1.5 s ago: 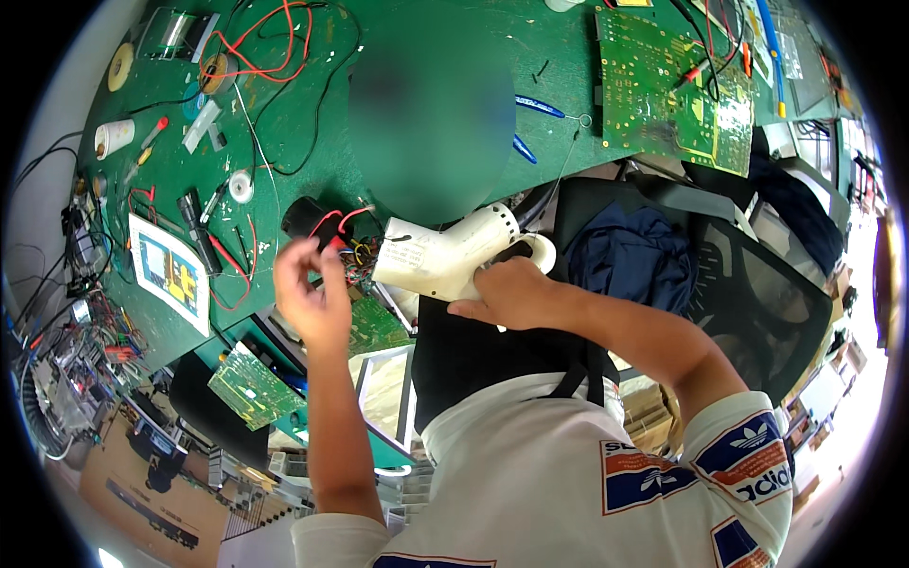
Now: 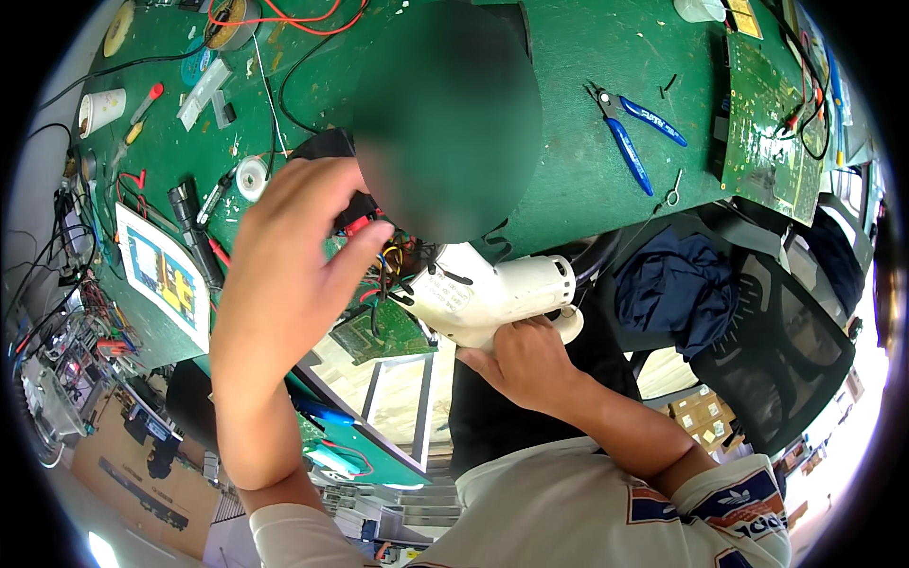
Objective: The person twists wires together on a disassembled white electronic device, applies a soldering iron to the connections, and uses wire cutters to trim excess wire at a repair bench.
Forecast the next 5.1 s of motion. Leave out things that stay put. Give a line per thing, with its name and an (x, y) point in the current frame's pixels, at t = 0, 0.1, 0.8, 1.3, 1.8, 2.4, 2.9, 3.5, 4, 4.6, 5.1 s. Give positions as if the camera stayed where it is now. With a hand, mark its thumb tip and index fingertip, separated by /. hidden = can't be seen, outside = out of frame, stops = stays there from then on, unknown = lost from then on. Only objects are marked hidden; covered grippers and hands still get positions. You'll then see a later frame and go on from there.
red wire with stripped end: hidden (404, 210) (406, 185) (388, 182) (380, 182) (380, 180) (379, 182) (386, 184) (392, 199) stops
black wire with stripped end: (415, 220) (415, 220) (415, 220) (415, 220) (411, 208) (420, 214) (421, 218) (413, 221) (419, 241) stops
left hand: (375, 229)/(376, 180) (380, 226)/(392, 179) (379, 189)/(391, 173) (365, 195)/(375, 181) (360, 196)/(365, 178) (358, 193)/(366, 176) (362, 192)/(371, 174) (365, 191)/(374, 177) (371, 196)/(376, 188) (384, 205)/(379, 198) (387, 203)/(372, 188)
right hand: (460, 360)/(501, 347) (456, 359)/(494, 341) (463, 372)/(490, 341) (510, 359)/(523, 346) (418, 218)/(427, 210) (418, 225)/(437, 227) (417, 232)/(438, 232) (425, 233)/(437, 232) (422, 223)/(420, 194) (418, 176)/(421, 170) (433, 191)/(436, 181)

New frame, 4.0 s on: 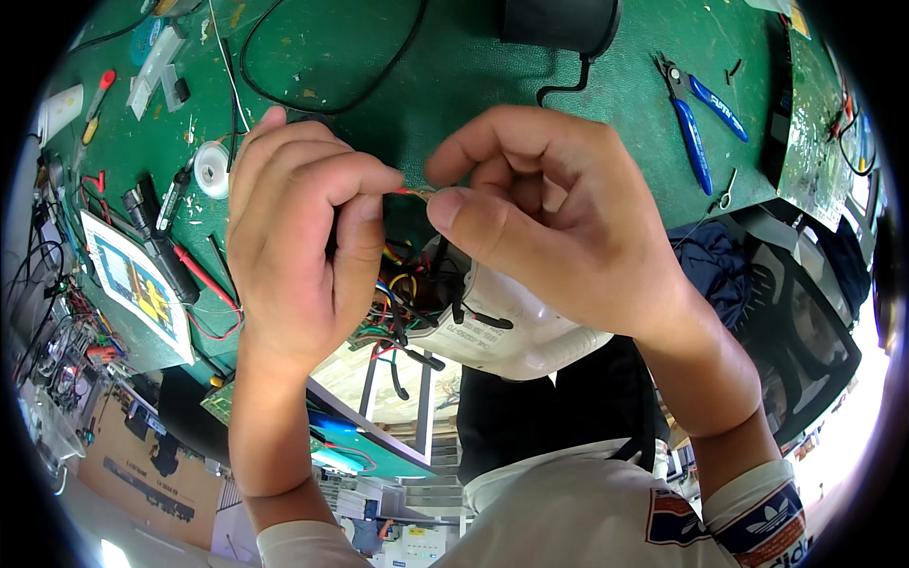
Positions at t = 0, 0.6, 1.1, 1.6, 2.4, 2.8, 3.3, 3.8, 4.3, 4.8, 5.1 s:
red wire with stripped end: (402, 190) (409, 190) (414, 188) (431, 176) (432, 192) (435, 181) (436, 179) (427, 185) (423, 155) (420, 162) (421, 169)
black wire with stripped end: (442, 248) (442, 248) (442, 248) (442, 248) (461, 203) (439, 210) (433, 209) (449, 215) (452, 219) (448, 218) (442, 207)
left hand: (370, 185)/(378, 174) (388, 196)/(383, 188) (394, 193)/(372, 175) (396, 179)/(400, 163) (386, 178)/(400, 168) (393, 175)/(403, 164) (389, 177)/(409, 164) (374, 174)/(396, 165) (386, 195)/(413, 179) (406, 212)/(408, 183) (409, 214)/(403, 192)
right hand: (446, 225)/(441, 181) (444, 158)/(446, 148) (484, 189)/(478, 168) (499, 156)/(498, 149) (486, 207)/(477, 197) (461, 229)/(463, 208) (447, 220)/(444, 202) (467, 234)/(462, 222) (468, 239)/(478, 228) (477, 243)/(473, 231) (448, 231)/(454, 208)

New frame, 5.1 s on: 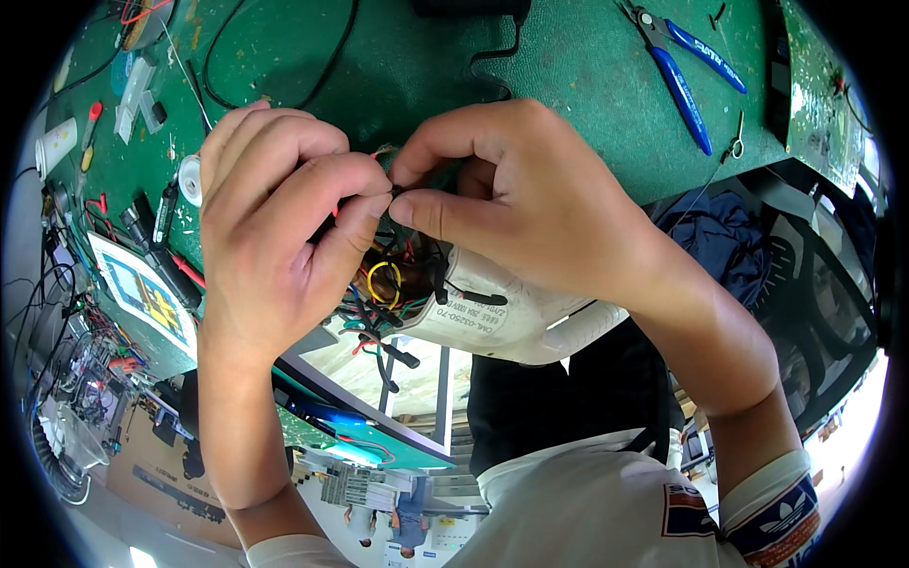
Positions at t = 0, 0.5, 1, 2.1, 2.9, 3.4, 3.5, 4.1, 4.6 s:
red wire with stripped end: (372, 155) (379, 158) (378, 159) (370, 169) (338, 176) (372, 165) (372, 166) (385, 146) (383, 147)
black wire with stripped end: (399, 192) (400, 199) (392, 202) (413, 189) (429, 233) (429, 233) (429, 233) (412, 174) (400, 180)
left hand: (369, 202)/(355, 180) (370, 199)/(349, 183) (365, 195)/(357, 183) (358, 183)/(360, 152) (355, 182)/(354, 155) (359, 194)/(343, 159) (357, 191)/(349, 159) (339, 185)/(363, 138) (341, 184)/(364, 150)
right hand: (408, 215)/(416, 191) (424, 217)/(425, 204) (420, 217)/(419, 202) (430, 208)/(439, 189) (447, 157)/(422, 110) (408, 147)/(412, 143) (408, 144)/(413, 141) (428, 181)/(430, 124) (421, 190)/(407, 150)

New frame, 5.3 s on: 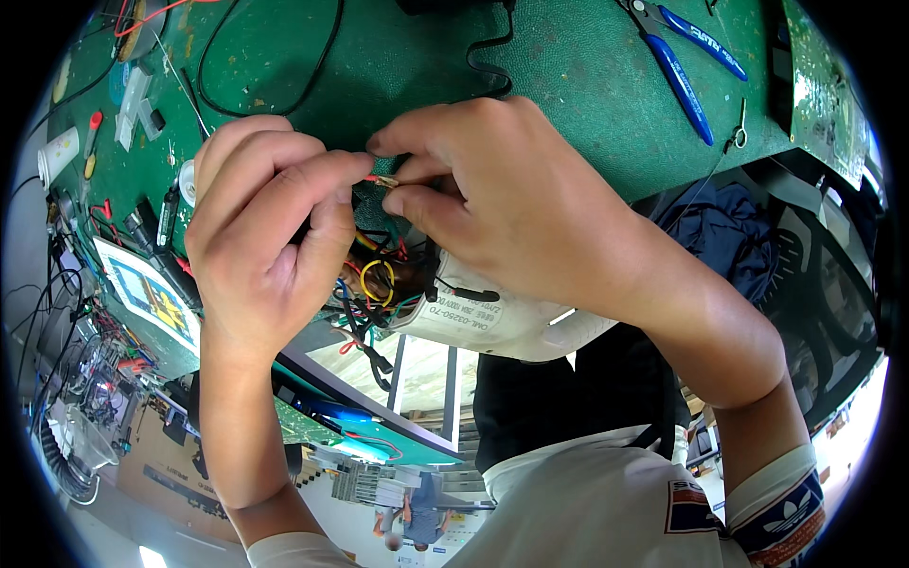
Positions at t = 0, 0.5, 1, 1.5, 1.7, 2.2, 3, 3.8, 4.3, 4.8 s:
right hand: (408, 190)/(417, 182) (404, 196)/(403, 191) (402, 200)/(393, 181) (408, 201)/(398, 187) (408, 199)/(397, 181) (410, 201)/(404, 187) (404, 199)/(408, 196) (408, 193)/(423, 196) (397, 211)/(399, 190) (399, 208)/(407, 187)

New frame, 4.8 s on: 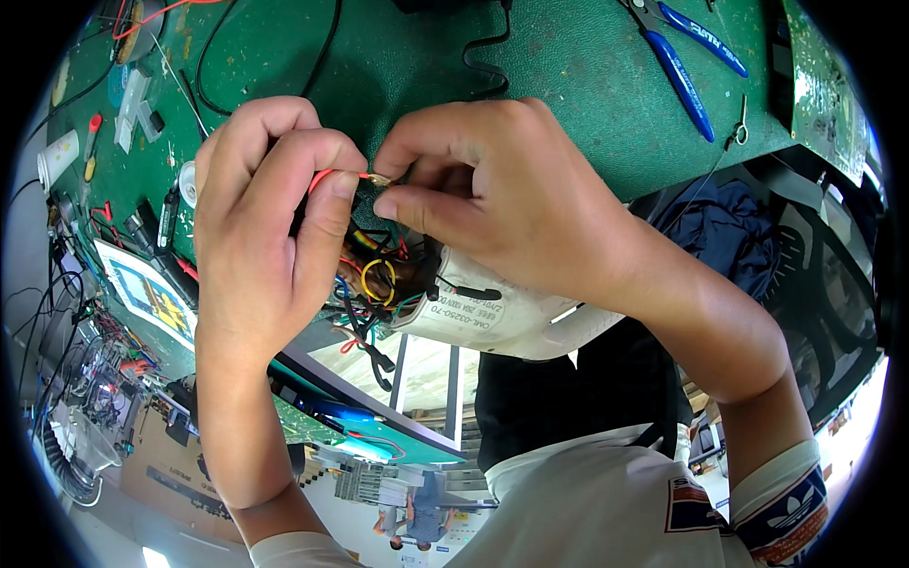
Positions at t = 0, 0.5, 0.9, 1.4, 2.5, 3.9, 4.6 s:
red wire with stripped end: (362, 175) (362, 175) (364, 175) (367, 178) (378, 174) stops
left hand: (341, 172)/(341, 164) (339, 176)/(339, 164) (341, 175)/(344, 165) (347, 181)/(346, 166) (361, 184)/(349, 169) (352, 176)/(357, 160) (348, 179)/(350, 165)
right hand: (398, 208)/(406, 186) (400, 203)/(403, 188) (400, 206)/(410, 182) (400, 199)/(417, 182) (404, 191)/(422, 168) (403, 204)/(419, 180) (400, 209)/(407, 179)

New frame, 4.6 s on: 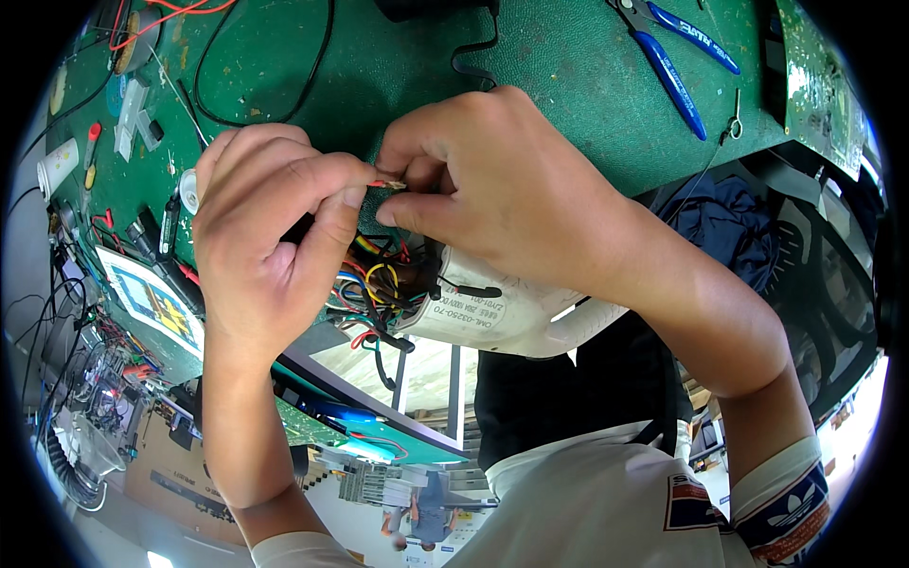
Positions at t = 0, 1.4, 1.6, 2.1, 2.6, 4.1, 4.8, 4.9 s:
red wire with stripped end: (378, 183) (365, 182) (365, 182) (367, 179) (372, 182) (368, 168) (349, 156) (349, 160)
black wire with stripped end: (402, 190) (415, 222) (421, 223) (431, 237) (426, 222) (416, 197) (397, 202) (394, 204)
left hand: (343, 187)/(345, 173) (344, 182)/(345, 169) (344, 184)/(346, 170) (349, 185)/(348, 172) (333, 192)/(338, 178) (344, 178)/(346, 168) (341, 202)/(354, 178) (340, 212)/(342, 183)
right hand: (395, 215)/(402, 185) (400, 192)/(386, 180) (399, 192)/(395, 183) (397, 183)/(407, 170) (414, 178)/(412, 178) (423, 187)/(410, 163) (424, 211)/(409, 197) (422, 211)/(407, 198)

